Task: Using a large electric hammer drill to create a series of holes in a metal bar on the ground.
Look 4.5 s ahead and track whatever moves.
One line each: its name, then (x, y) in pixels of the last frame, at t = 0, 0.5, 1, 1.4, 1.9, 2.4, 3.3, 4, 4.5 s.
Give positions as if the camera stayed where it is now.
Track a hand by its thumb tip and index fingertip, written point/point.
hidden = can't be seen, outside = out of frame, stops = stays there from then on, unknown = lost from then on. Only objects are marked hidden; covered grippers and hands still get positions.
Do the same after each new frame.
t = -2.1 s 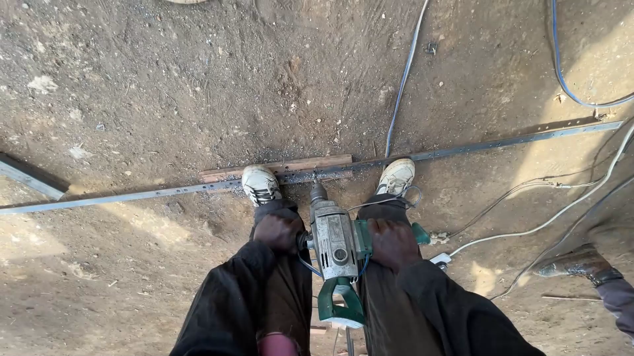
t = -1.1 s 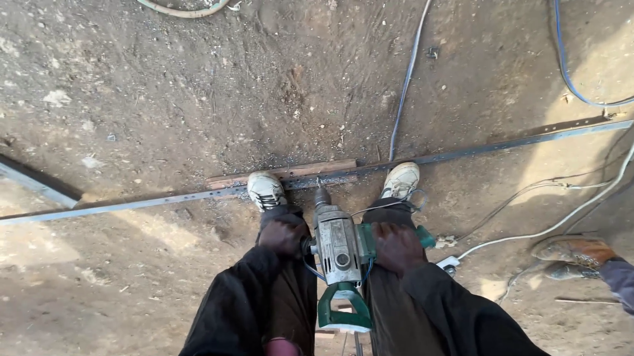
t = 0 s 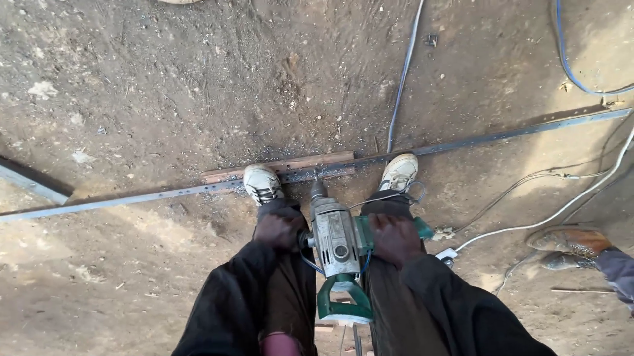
left hand: (303, 236)/(299, 223) (307, 236)/(301, 225) (306, 234)/(301, 225) (306, 235)/(299, 228) (307, 224)/(293, 222) (304, 236)/(294, 225) (313, 234)/(303, 224) (296, 209)/(295, 222) (303, 234)/(295, 228)
right hand: (362, 220)/(379, 225) (365, 218)/(381, 220) (363, 231)/(377, 218) (362, 222)/(375, 214) (366, 218)/(369, 236) (365, 221)/(373, 223) (363, 216)/(378, 218) (372, 211)/(375, 208) (364, 229)/(370, 216)

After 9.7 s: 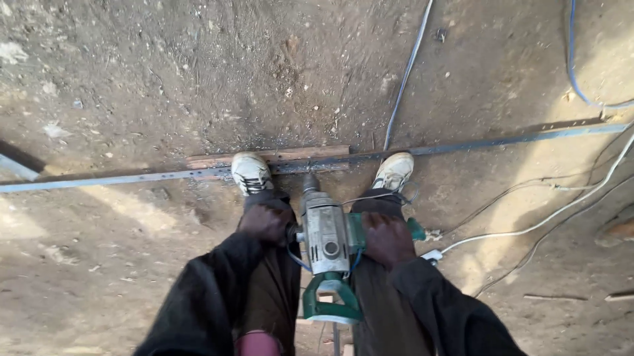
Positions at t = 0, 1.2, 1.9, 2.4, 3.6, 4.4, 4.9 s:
right hand: (350, 231)/(360, 214) (358, 223)/(367, 218) (362, 234)/(364, 221) (368, 241)/(369, 219) (368, 238)/(371, 218) stops

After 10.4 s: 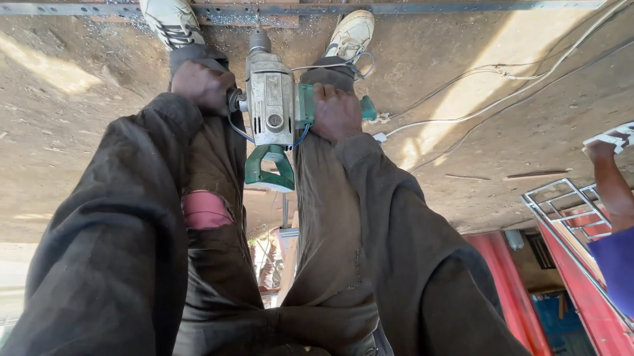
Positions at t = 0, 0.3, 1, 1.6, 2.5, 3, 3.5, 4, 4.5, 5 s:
right hand: (315, 105)/(318, 87) (314, 105)/(318, 90) (313, 108)/(319, 87) (305, 95)/(316, 97) (305, 112)/(315, 91) (305, 108)/(316, 91) (309, 103)/(316, 85) stops

